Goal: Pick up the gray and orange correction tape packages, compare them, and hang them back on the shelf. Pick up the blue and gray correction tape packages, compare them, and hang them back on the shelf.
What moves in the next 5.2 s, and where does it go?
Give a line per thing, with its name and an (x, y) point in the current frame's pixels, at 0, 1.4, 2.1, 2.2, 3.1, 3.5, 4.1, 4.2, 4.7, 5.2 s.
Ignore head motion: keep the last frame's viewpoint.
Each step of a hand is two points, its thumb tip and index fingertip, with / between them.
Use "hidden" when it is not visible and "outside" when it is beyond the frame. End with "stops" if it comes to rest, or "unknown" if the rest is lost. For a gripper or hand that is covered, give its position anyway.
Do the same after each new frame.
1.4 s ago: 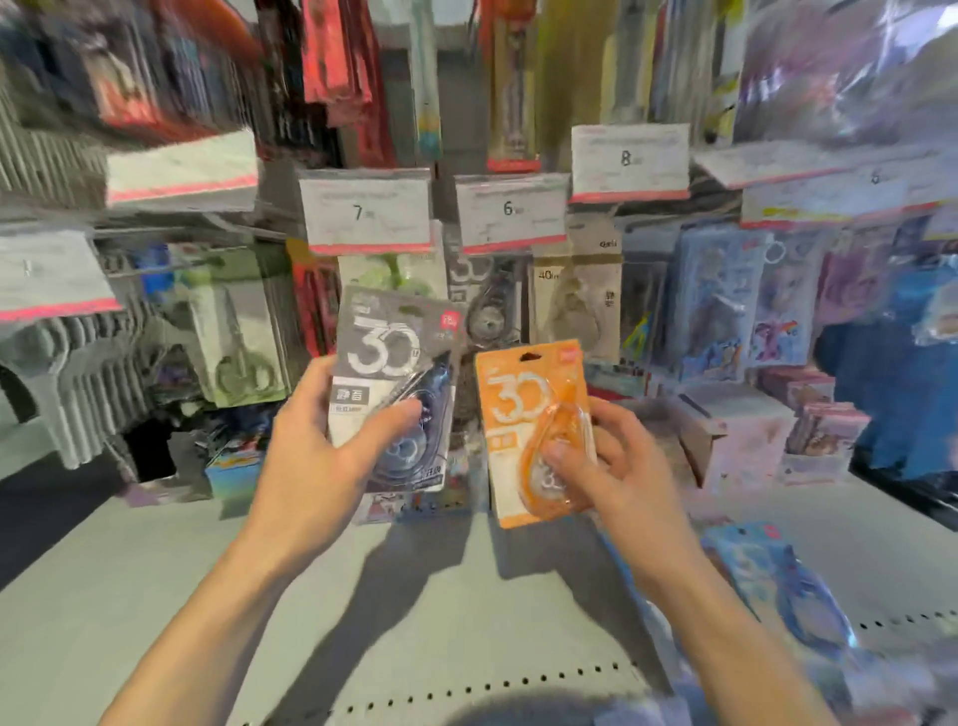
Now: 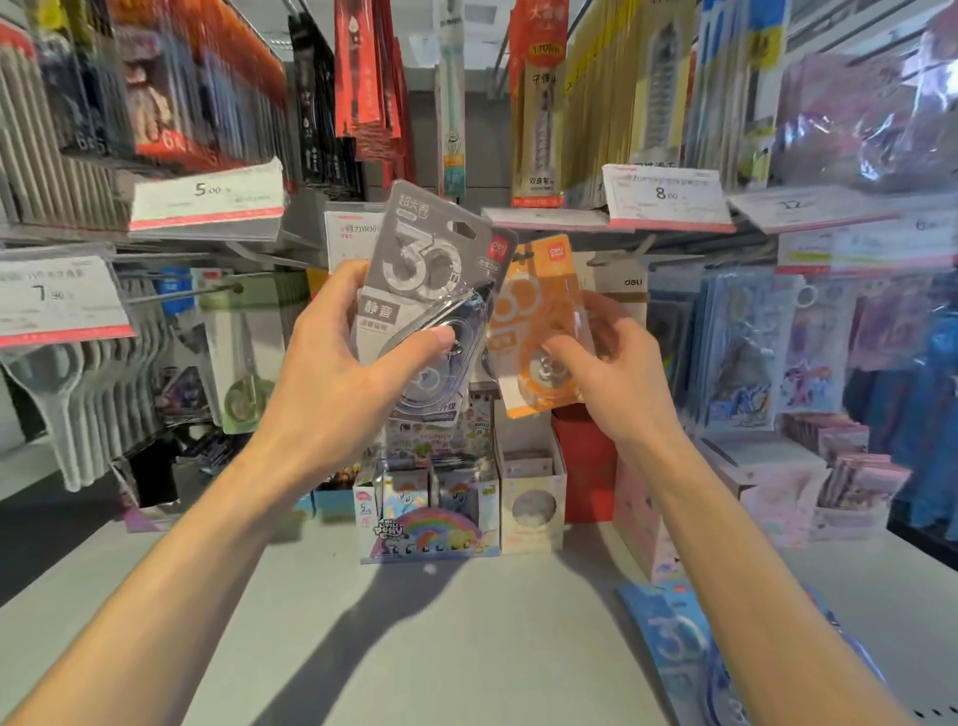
gray correction tape package: (430, 302) (572, 388) (538, 323) (536, 324) (504, 326) stops
orange correction tape package: (539, 325) (479, 366) (479, 366) (479, 366) hidden hidden hidden hidden hidden hidden
blue correction tape package: (838, 644) (838, 644) (838, 644) (838, 644) (838, 644) (838, 644) (838, 644) (838, 644) (838, 644) (861, 612)
gray correction tape package: hidden hidden hidden hidden hidden hidden hidden hidden (780, 576) (793, 595)
left hand: (447, 326)/(422, 273) (517, 330)/(492, 280) (484, 276)/(496, 250) (482, 278)/(493, 252) (418, 338)/(359, 293) (399, 349)/(367, 309) (472, 515)/(485, 513) (532, 536)/(546, 535) (758, 585)/(749, 574) (786, 546)/(772, 537)
right hand: (547, 333)/(572, 294) (594, 403)/(599, 392) (559, 318)/(573, 301) (557, 320)/(571, 302) (508, 338)/(538, 320) (513, 359)/(540, 346) (690, 511)/(676, 515) (743, 531)/(730, 536) (835, 584)/(835, 586) (827, 549)/(845, 563)

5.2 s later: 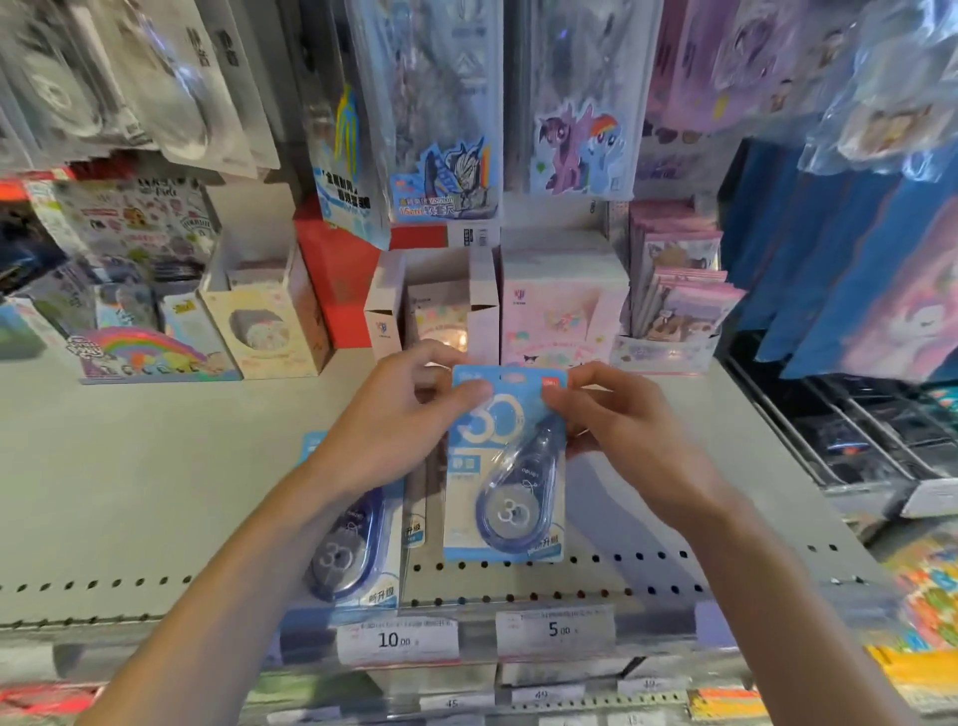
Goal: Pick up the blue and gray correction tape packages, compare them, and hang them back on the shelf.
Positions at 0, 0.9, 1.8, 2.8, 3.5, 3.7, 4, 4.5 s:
blue correction tape package: (506, 464) (397, 384) (386, 352) outside outside outside outside outside
gray correction tape package: (493, 437) (516, 473) (461, 346) outside outside outside outside outside
left hand: (485, 382)/(478, 371) (413, 379)/(377, 354) (433, 348)/(409, 312) outside outside outside outside outside
right hand: (546, 388)/(555, 405) (507, 487)/(522, 408) (467, 357)/(493, 290) outside/(2, 171) outside outside outside outside/(63, 17)

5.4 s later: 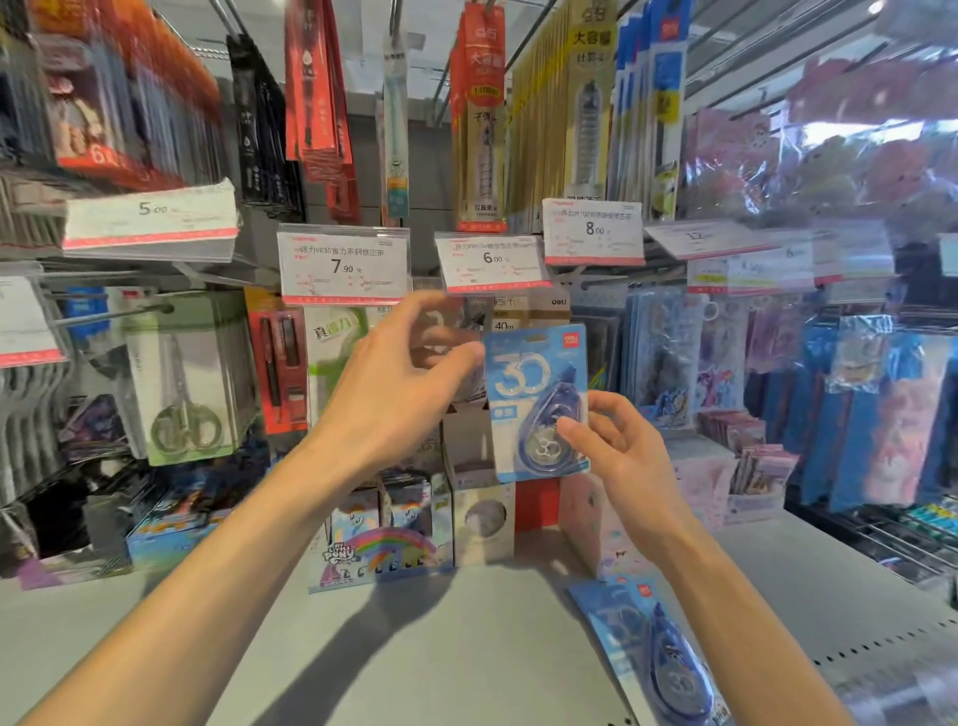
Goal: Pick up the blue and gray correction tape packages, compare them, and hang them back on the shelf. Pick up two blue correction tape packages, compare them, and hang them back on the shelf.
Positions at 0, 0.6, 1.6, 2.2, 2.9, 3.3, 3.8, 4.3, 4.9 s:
blue correction tape package: (537, 401) (490, 345) (462, 347) (450, 348) stops
blue correction tape package: (651, 656) (651, 656) (651, 656) (651, 656) (647, 659) (634, 575) (555, 581) (556, 583) (633, 543)
blue correction tape package: (650, 664) (650, 664) (650, 664) (650, 664) (650, 664) (650, 664) (622, 636) (659, 604) (692, 536)
left hand: (477, 339)/(467, 297) (451, 308)/(454, 269) (353, 387)/(315, 332) (497, 553)/(496, 541) (611, 612)/(593, 615) (627, 545)/(601, 548) (562, 576)/(541, 563) (562, 573)/(543, 559) (654, 553)/(630, 523)
right hand: (561, 429)/(566, 410) (509, 343)/(517, 337) (486, 379)/(503, 368) (710, 535)/(706, 547) (675, 607)/(666, 605) (652, 556)/(655, 558) (626, 646)/(624, 589) (669, 625)/(660, 567) (704, 549)/(695, 505)

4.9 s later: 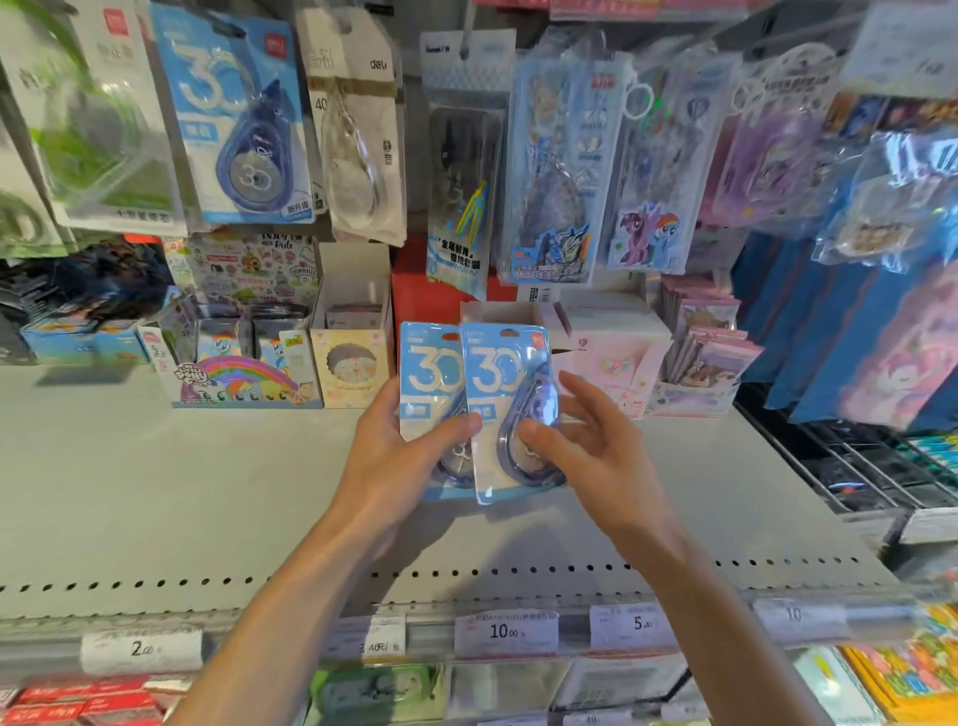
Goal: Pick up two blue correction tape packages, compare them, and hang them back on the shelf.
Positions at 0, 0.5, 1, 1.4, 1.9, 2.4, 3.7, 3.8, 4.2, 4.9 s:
blue correction tape package: (440, 409) (314, 315) outside outside outside outside (317, 204) (301, 182) (250, 119) (237, 124)
blue correction tape package: (512, 412) (346, 303) outside outside outside outside outside outside outside hidden
left hand: (471, 423)/(453, 387) (325, 338)/(290, 283) outside outside outside outside outside outside outside (9, 101)/outside
right hand: (522, 428)/(544, 379) (463, 357)/(502, 303) (256, 247)/(303, 188) (202, 129)/(237, 57) (211, 119)/(240, 63) (238, 110)/(313, 91) (320, 197)/(340, 178) (305, 173)/(322, 154) (243, 85)/(290, 67) (186, 133)/(260, 100)

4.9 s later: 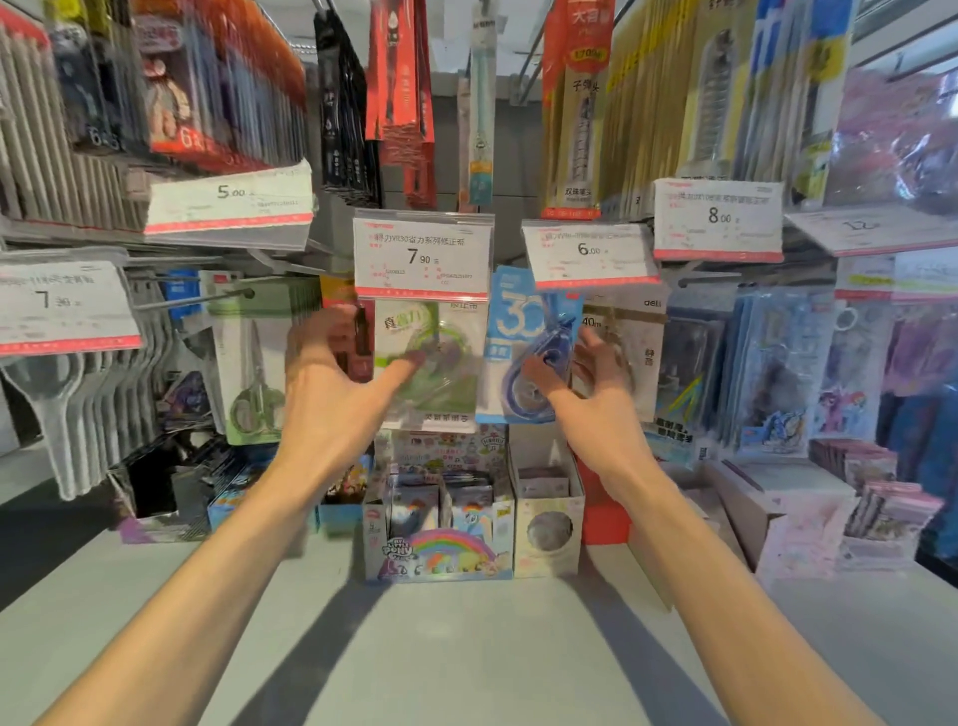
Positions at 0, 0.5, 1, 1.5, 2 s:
left hand: (426, 351)/(365, 318) (446, 366)/(394, 307) (454, 360)/(376, 301) (461, 365)/(389, 300) (461, 364)/(396, 301)
right hand: (524, 360)/(557, 328) (522, 371)/(560, 348) (528, 374)/(555, 350) (628, 348)/(670, 327) (619, 371)/(629, 350)

